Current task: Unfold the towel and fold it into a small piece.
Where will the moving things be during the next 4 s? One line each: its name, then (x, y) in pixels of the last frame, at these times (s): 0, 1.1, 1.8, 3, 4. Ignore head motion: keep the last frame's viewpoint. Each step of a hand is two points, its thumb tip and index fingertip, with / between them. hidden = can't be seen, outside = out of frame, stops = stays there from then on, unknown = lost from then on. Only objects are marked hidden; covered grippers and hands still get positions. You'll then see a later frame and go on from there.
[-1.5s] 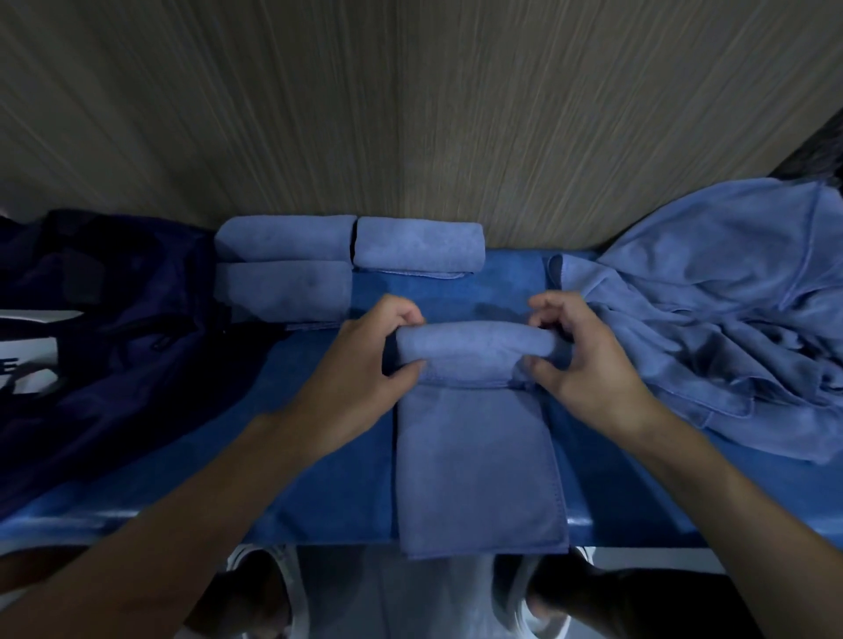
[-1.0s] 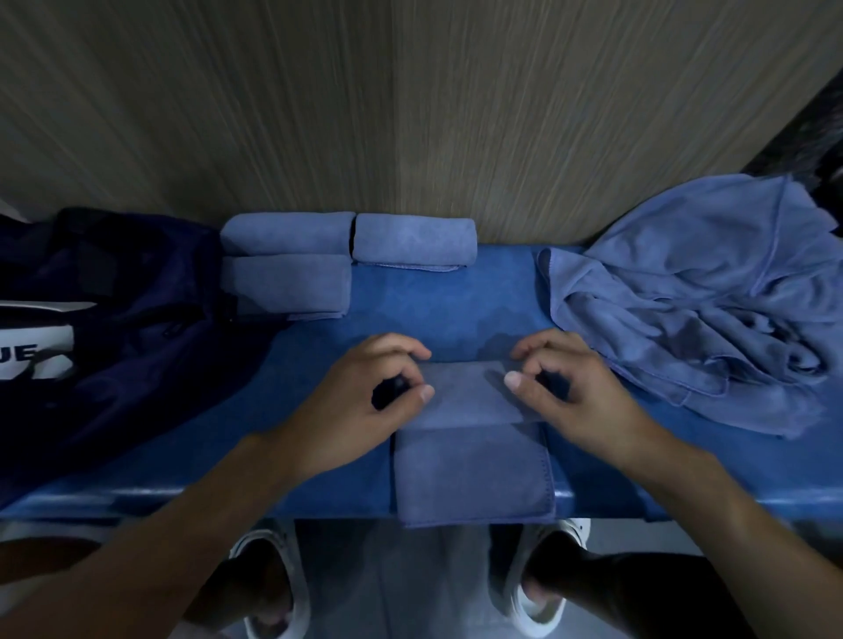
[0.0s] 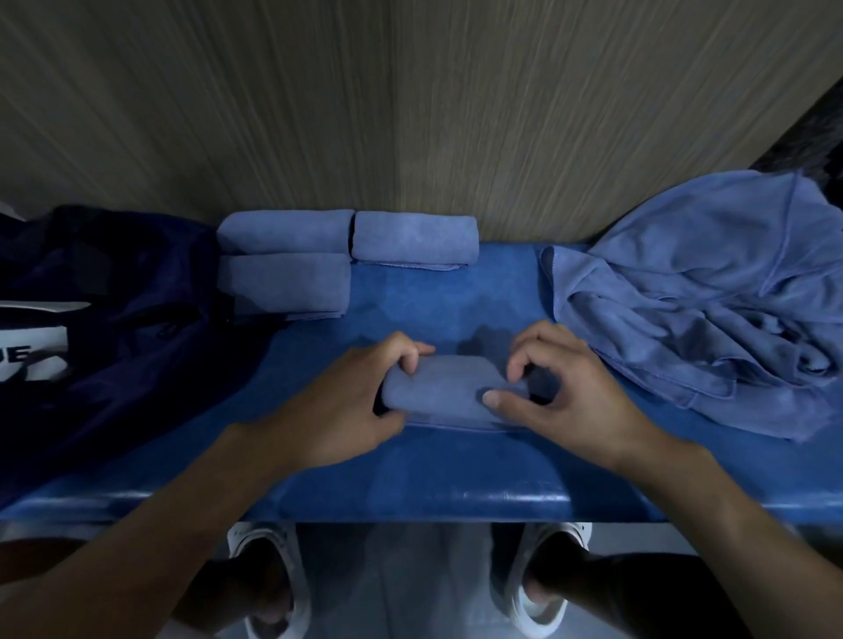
blue towel: (454, 391) (403, 277) (401, 281) (436, 279) (436, 279)
blue towel: (724, 241) (724, 241) (724, 241) (765, 213) (573, 319)
left hand: (405, 408)/(407, 377) (342, 310)/(327, 267) (344, 323)/(347, 282) (742, 214)/(742, 215) (588, 123)/(597, 135)
right hand: (484, 395)/(512, 383) (431, 296)/(456, 250) (431, 282)/(462, 264) (786, 233)/(817, 256) (726, 122)/(766, 102)

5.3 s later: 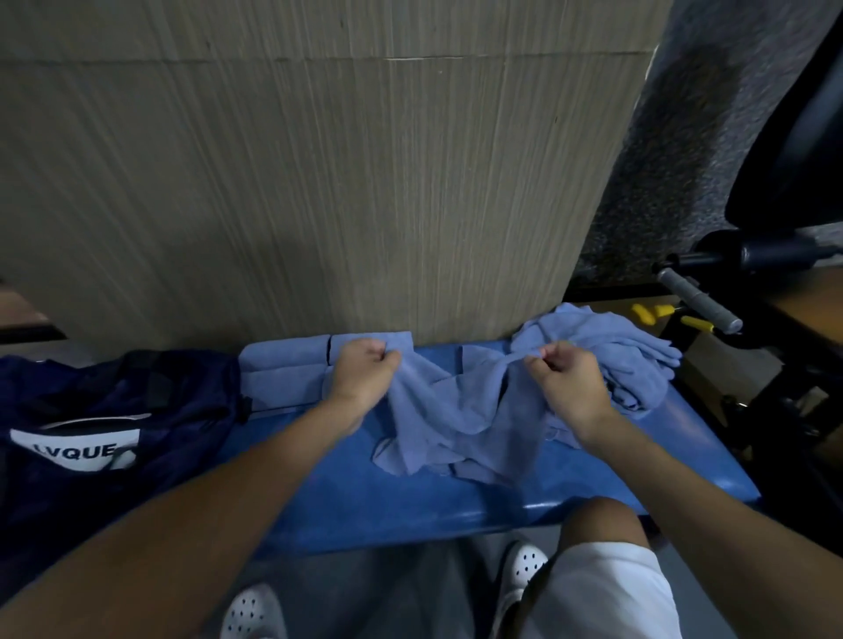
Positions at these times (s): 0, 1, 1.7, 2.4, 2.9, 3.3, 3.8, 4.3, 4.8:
blue towel: (461, 419) (440, 452) (432, 418) (416, 369) (420, 378) (412, 368) (406, 363) (403, 363) (399, 430)
left hand: (391, 353)/(385, 370) (357, 448)/(352, 444) (341, 345)/(346, 355) (299, 266)/(302, 275) (289, 294)/(285, 288) (273, 290)/(286, 254) (257, 252)/(271, 254) (265, 268)/(275, 266) (278, 401)/(283, 409)
right hand: (531, 354)/(534, 367) (525, 422)/(531, 438) (536, 364)/(549, 389) (549, 255)/(561, 275) (550, 295)/(567, 280) (548, 295)/(549, 274) (560, 282)/(568, 290) (547, 280)/(554, 288) (529, 411)/(537, 421)

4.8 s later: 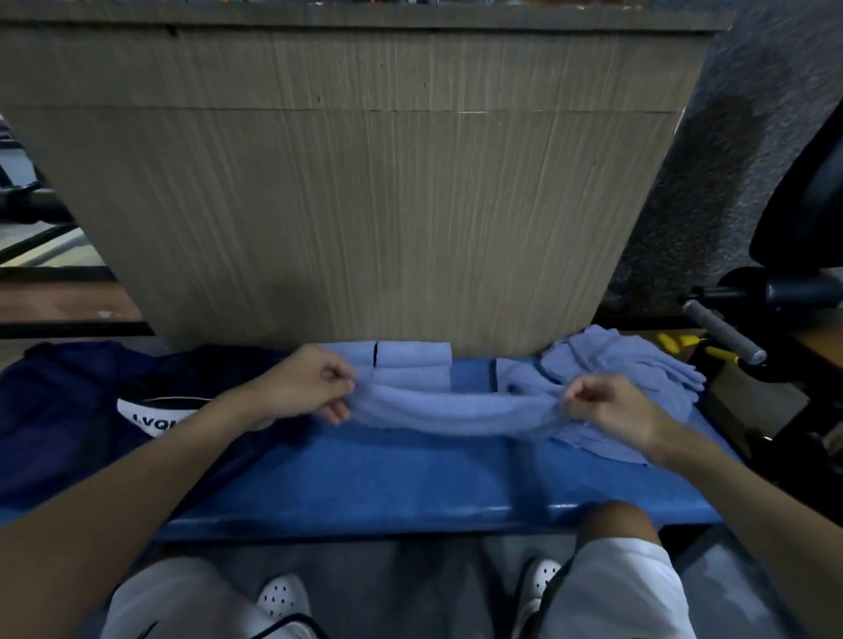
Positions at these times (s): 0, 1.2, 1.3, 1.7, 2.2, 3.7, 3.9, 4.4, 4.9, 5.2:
blue towel: (454, 411) (440, 481) (439, 477) (442, 481) (453, 486) (478, 471) (474, 466) (447, 440) (438, 422) (443, 427)
left hand: (348, 383)/(352, 390) (378, 442)/(366, 429) (378, 441)/(371, 434) (384, 440)/(384, 440) (402, 451)/(402, 441) (404, 453)/(391, 459) (399, 434)/(399, 434) (377, 383)/(365, 379) (364, 359)/(366, 352) (352, 382)/(363, 381)
right hand: (564, 407)/(571, 416) (502, 435)/(516, 430) (505, 436)/(515, 436) (520, 440)/(519, 439) (516, 454)/(531, 454) (540, 405)/(545, 416) (546, 398)/(547, 408) (549, 378)/(557, 386) (558, 356)/(561, 374) (553, 377)/(558, 391)

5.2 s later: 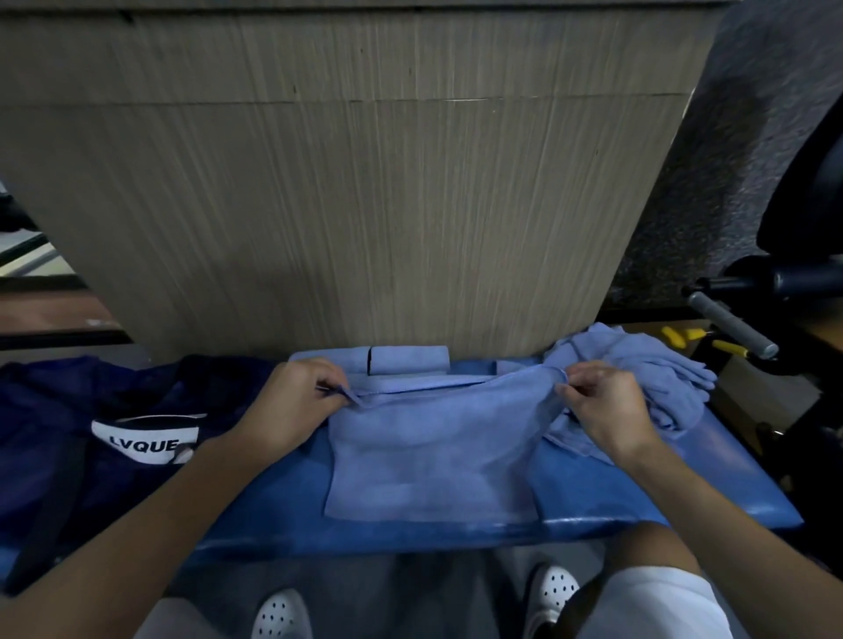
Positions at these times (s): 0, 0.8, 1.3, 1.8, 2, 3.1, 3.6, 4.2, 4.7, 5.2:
blue towel: (441, 445) (437, 462) (435, 449) (432, 424) (431, 411) (446, 369) (454, 367) (458, 374) (444, 376) (432, 500)
left hand: (341, 400)/(353, 399) (345, 433)/(354, 422) (352, 405)/(366, 393) (339, 346)/(348, 338) (334, 323)/(340, 319) (331, 293)/(340, 287) (323, 280)/(329, 282) (336, 290)/(342, 305) (324, 336)/(335, 346) (317, 482)/(316, 490)
right hand: (558, 386)/(565, 402) (526, 428)/(526, 433) (531, 414)/(523, 409) (552, 364)/(548, 376) (563, 350)/(563, 356) (598, 286)/(595, 298) (592, 286)/(605, 293) (594, 290)/(599, 294) (582, 344)/(581, 353) (548, 499)/(554, 511)

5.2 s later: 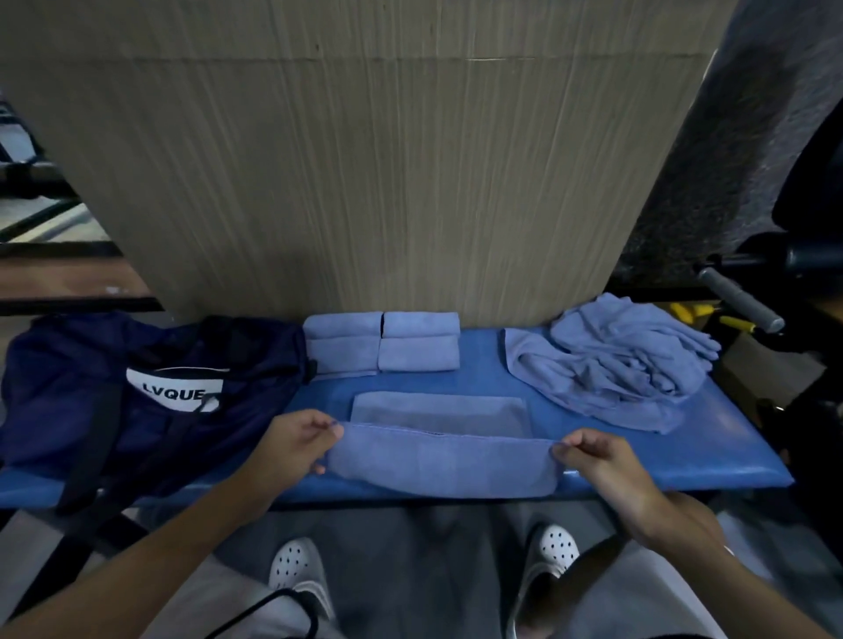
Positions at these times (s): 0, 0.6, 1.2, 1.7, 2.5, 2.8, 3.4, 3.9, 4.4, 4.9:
blue towel: (444, 445) (442, 427) (440, 432) (442, 428) (442, 428) (443, 432) (455, 448) (455, 448) (455, 448) (464, 468)
left hand: (336, 429)/(336, 436) (357, 385)/(353, 396) (361, 388)/(357, 397) (416, 426)/(426, 406) (388, 415)/(363, 407) (383, 408)/(368, 410) (360, 395)/(366, 380) (429, 425)/(433, 395) (427, 431)/(425, 413) (430, 432)/(438, 414)
right hand: (552, 450)/(557, 459) (526, 386)/(531, 400) (522, 393)/(523, 407) (463, 421)/(464, 400) (493, 413)/(498, 400) (495, 416)/(498, 391) (496, 417)/(500, 394) (495, 421)/(501, 406) (512, 442)/(521, 428) (492, 424)/(506, 420)

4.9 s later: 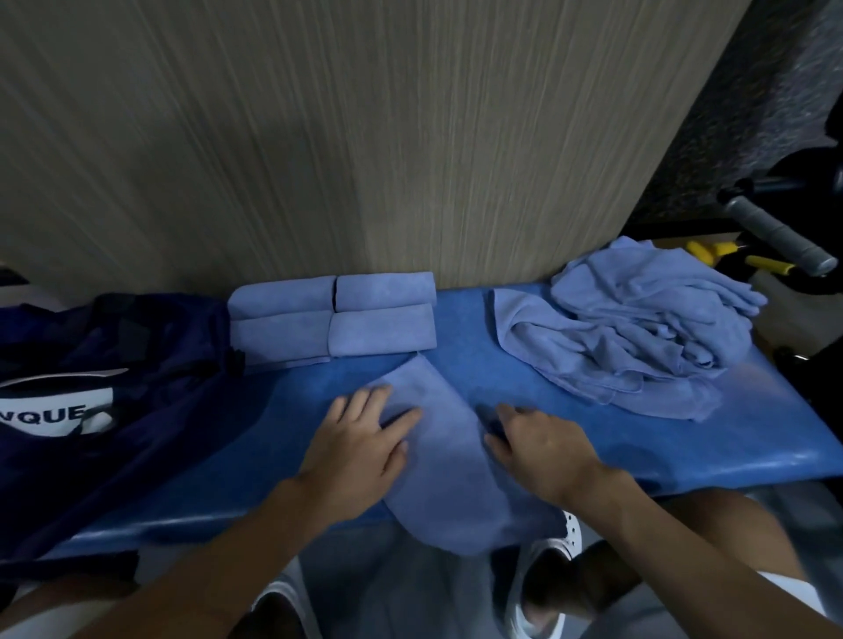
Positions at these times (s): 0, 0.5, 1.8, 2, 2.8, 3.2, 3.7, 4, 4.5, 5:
blue towel: (450, 461) (459, 461) (463, 465) (463, 454) (461, 453) (463, 467) (462, 472) (462, 471) (464, 472) (450, 450)
left hand: (401, 439)/(413, 411) (395, 407)/(362, 381) (392, 390)/(388, 378) (404, 392)/(402, 360) (399, 371)/(402, 349) (398, 410)/(409, 405) (386, 425)/(405, 422) (405, 409)/(407, 387) (405, 406)/(387, 391) (383, 392)/(400, 374)
right hand: (483, 424)/(500, 415) (459, 400)/(482, 376) (472, 384)/(472, 369) (464, 387)/(459, 365) (469, 371)/(465, 357) (488, 402)/(483, 392) (497, 414)/(484, 415) (473, 401)/(495, 412) (480, 416)/(485, 398) (481, 408)/(466, 376)

